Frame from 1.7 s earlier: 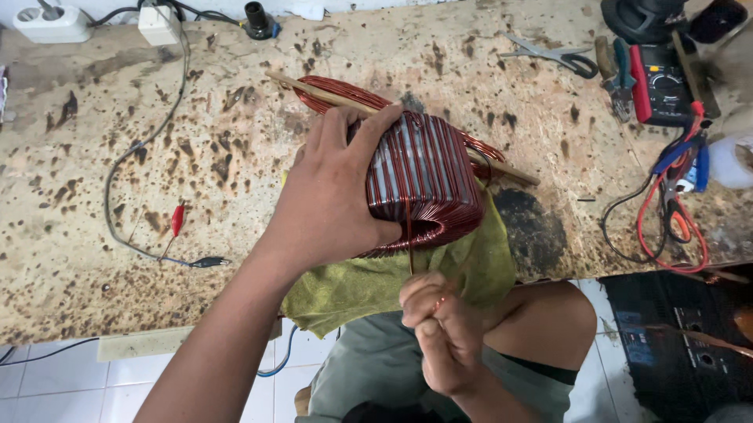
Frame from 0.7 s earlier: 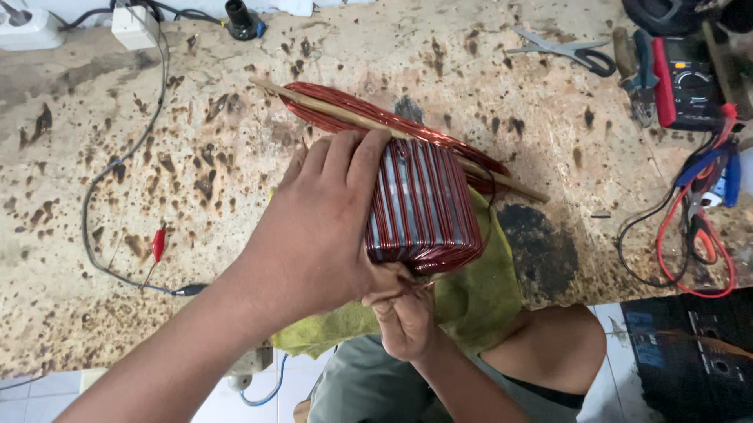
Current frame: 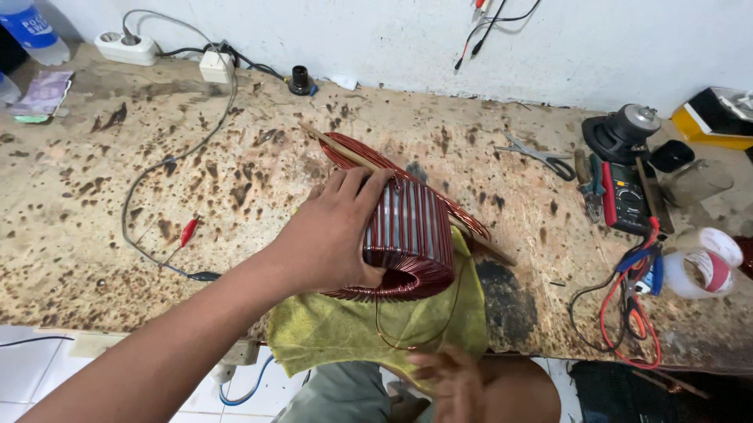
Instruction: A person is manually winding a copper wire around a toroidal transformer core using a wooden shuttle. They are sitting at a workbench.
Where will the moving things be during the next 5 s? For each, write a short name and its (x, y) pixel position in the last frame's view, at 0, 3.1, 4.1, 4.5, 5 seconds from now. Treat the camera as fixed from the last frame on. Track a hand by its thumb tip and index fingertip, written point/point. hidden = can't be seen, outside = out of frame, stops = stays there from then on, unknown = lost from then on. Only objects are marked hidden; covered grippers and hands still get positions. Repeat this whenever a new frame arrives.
toroidal transformer core with copper windings: (398, 239) (393, 234) (401, 229) (411, 270) (406, 245)
wooden shuttle loaded with copper wire: (394, 174) (406, 342) (433, 122) stops
left hand: (384, 283)/(387, 171) (370, 265)/(363, 168) (384, 266)/(380, 159) (423, 293)/(409, 192) (384, 296)/(393, 187)
right hand: (468, 383)/(445, 348) (398, 410)/(413, 368) (457, 204)/(422, 200) (464, 234)/(440, 227) (428, 172)/(427, 169)

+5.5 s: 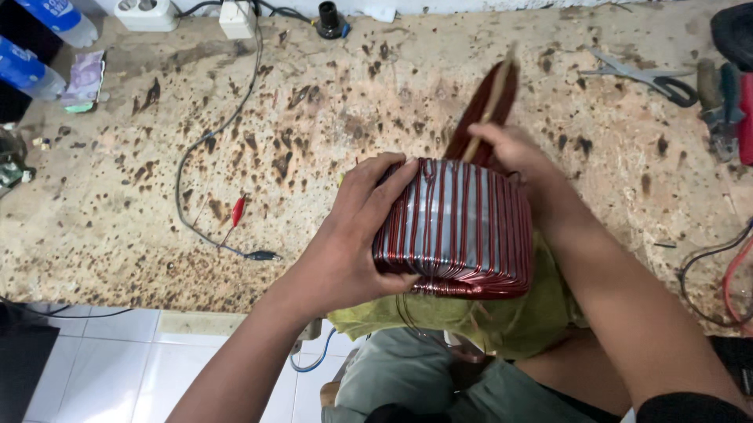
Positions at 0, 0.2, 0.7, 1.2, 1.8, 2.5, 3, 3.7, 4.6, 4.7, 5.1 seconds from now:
toroidal transformer core with copper windings: (447, 228) (449, 230) (447, 234) (457, 227) (454, 225) (456, 224) (462, 209) (453, 223) (465, 242) (472, 278) (433, 266)
wooden shuttle loaded with copper wire: (482, 123) (530, 113) (541, 111) (533, 111) stops
loose length of copper wire: (424, 333) (431, 334) (433, 336) (504, 155) (483, 130) (434, 129) outside outside (524, 46) (531, 95) (568, 209)
left hand: (418, 281)/(414, 168) (422, 276)/(415, 167) (423, 276)/(415, 171) (413, 276)/(415, 171) (427, 287)/(406, 173) (418, 288)/(418, 178) (450, 181)/(459, 153) (467, 176)/(452, 158) (441, 317)/(446, 169) (418, 261)/(450, 220) (429, 291)/(437, 284)
right hand: (470, 132)/(464, 142) (546, 93)/(544, 102) (544, 106)/(546, 107) (489, 145)/(469, 161) (492, 166)/(492, 199) (458, 38)/(447, 30) (453, 23)/(457, 30) outside (479, 132)/(462, 141) (493, 157)/(473, 176) (510, 236)/(485, 238)

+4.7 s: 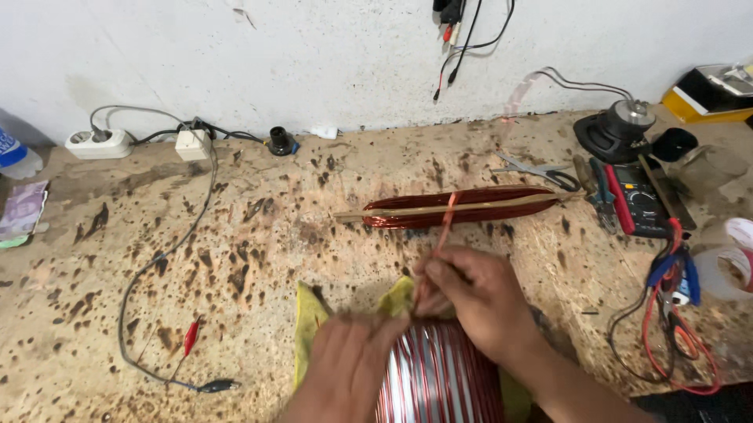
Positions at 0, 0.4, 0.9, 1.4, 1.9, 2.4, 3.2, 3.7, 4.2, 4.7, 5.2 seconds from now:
toroidal transformer core with copper windings: (429, 378) (393, 371) (392, 385) (406, 411) (395, 339) (391, 343) (397, 357) (409, 361) (407, 343) (403, 354) (399, 352)
loose length of copper wire: (445, 229) (486, 284) (472, 284) (431, 281) (424, 234) (475, 385) outside outside (382, 418) (385, 418) (410, 412)
left hand: (378, 367)/(402, 323) (392, 399)/(399, 390) (393, 417)/(401, 404) outside/(381, 352) (406, 408)/(368, 277) (399, 400)/(364, 290) (408, 416)/(381, 294) (410, 414)/(393, 294) (386, 411)/(394, 271) (400, 413)/(390, 288) (392, 409)/(379, 283)
right hand: (428, 267)/(415, 283) (453, 340)/(434, 342) (443, 330)/(428, 329) (407, 323)/(395, 316) (397, 270)/(383, 274) outside/(394, 418) outside outside outside outside outside

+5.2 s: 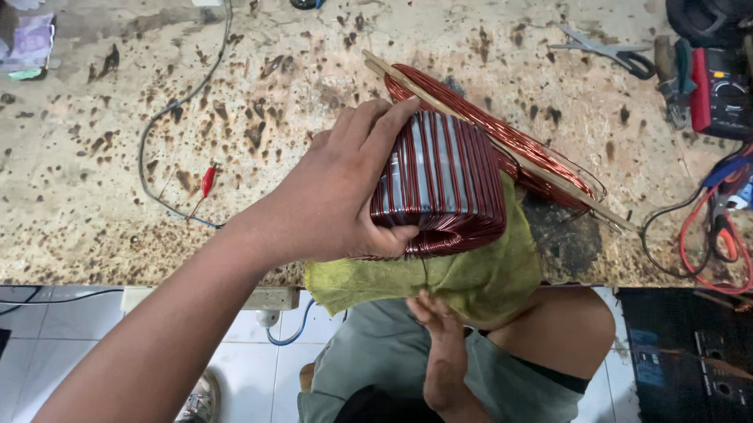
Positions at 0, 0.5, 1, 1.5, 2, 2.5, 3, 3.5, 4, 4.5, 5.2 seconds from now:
toroidal transformer core with copper windings: (429, 182) (439, 178) (441, 170) (443, 175) (444, 179) (432, 185) (411, 186) (403, 173) (422, 179) (422, 178) (396, 164)
wooden shuttle loaded with copper wire: (494, 135) (494, 135) (494, 135) (494, 135) (494, 135) (494, 135) (502, 120) (476, 206) (444, 310) (381, 60) (475, 13)
loose length of copper wire: (425, 273) (420, 282) (411, 239) (424, 239) (417, 285) (366, 312) stops
left hand: (414, 240)/(417, 101) (429, 238)/(423, 103) (407, 234)/(422, 94) (433, 240)/(424, 99) (423, 245)/(421, 102) (413, 239)/(407, 97) (389, 228)/(377, 86) (400, 194)/(388, 57) (404, 216)/(400, 78) (398, 237)/(392, 90) (372, 238)/(354, 96)
right hand: (444, 358)/(438, 302) (425, 240)/(397, 236) (417, 232)/(398, 238) (409, 249)/(397, 256) (422, 312)/(402, 318) (526, 245)/(548, 197) (549, 201)/(566, 141) unknown

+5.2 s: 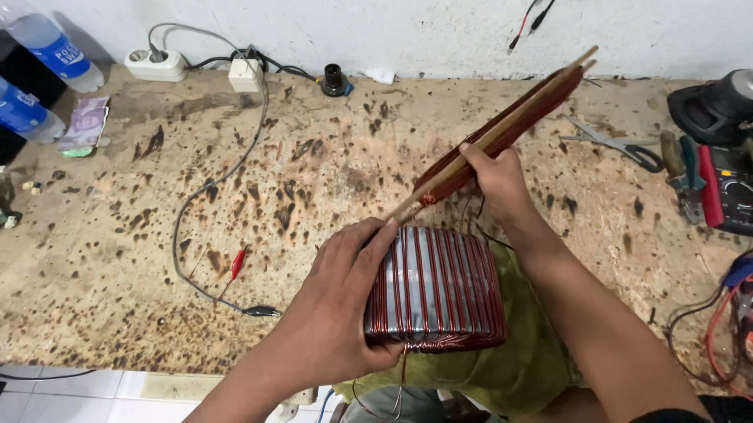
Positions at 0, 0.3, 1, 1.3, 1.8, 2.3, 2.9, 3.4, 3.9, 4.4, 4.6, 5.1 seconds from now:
toroidal transformer core with copper windings: (429, 288) (428, 296) (428, 295) (434, 289) (420, 286) (419, 272) (420, 295) (411, 307) (457, 296) (452, 299) (445, 299) (475, 353)
wooden shuttle loaded with copper wire: (497, 135) (492, 137) (482, 149) stops
loose length of copper wire: (400, 394) (405, 393) (468, 199) (465, 171) (401, 78) (406, 60) (447, 26) (414, 90) (444, 85) (437, 147) (447, 143) (493, 183)
left hand: (403, 354)/(394, 228) (405, 353)/(393, 234) (411, 351)/(390, 238) (415, 348)/(393, 234) (421, 353)/(399, 230) (411, 251)/(414, 229) (430, 223)/(419, 258) (400, 230)/(363, 266) (435, 226)/(399, 268) (426, 227)/(405, 270) (414, 227)/(417, 270) (435, 338)/(457, 298)
right hand: (463, 149)/(462, 160) (482, 133)/(482, 146) (553, 131)/(502, 148) (449, 192)/(432, 191) (406, 106)/(388, 97) (415, 93)/(401, 92) (435, 42)/(421, 36) (503, 296)/(476, 306) unknown

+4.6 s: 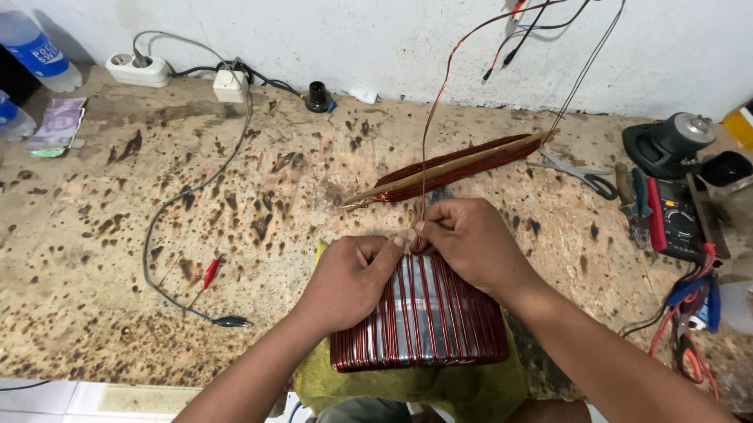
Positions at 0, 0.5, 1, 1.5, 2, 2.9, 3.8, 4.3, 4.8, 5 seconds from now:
toroidal transformer core with copper windings: (418, 311) (442, 363) (420, 357) (425, 363) (438, 370) (441, 317) (450, 329) (460, 328) (468, 321) (465, 321)
loose length of copper wire: (425, 165) (466, 200) (492, 253) (497, 263) (489, 248) (541, 341) (479, 400) (456, 376) (448, 373) (448, 379)
left hand: (391, 242)/(392, 283) (406, 349)/(427, 310) (410, 381)/(427, 374) (423, 406)/(428, 379) (409, 391)/(430, 360) (434, 370)/(426, 265) (435, 381)/(446, 258) (436, 387)/(465, 259) (448, 383)/(474, 249) (445, 378)/(460, 256)
right hand: (422, 223)/(420, 237) (448, 279)/(438, 282) (472, 336)/(455, 342) (477, 340)/(464, 338) (467, 321)/(452, 326) (467, 398)/(445, 389) outside (427, 399)/(414, 385) (416, 393)/(408, 378) (417, 395)/(410, 382)

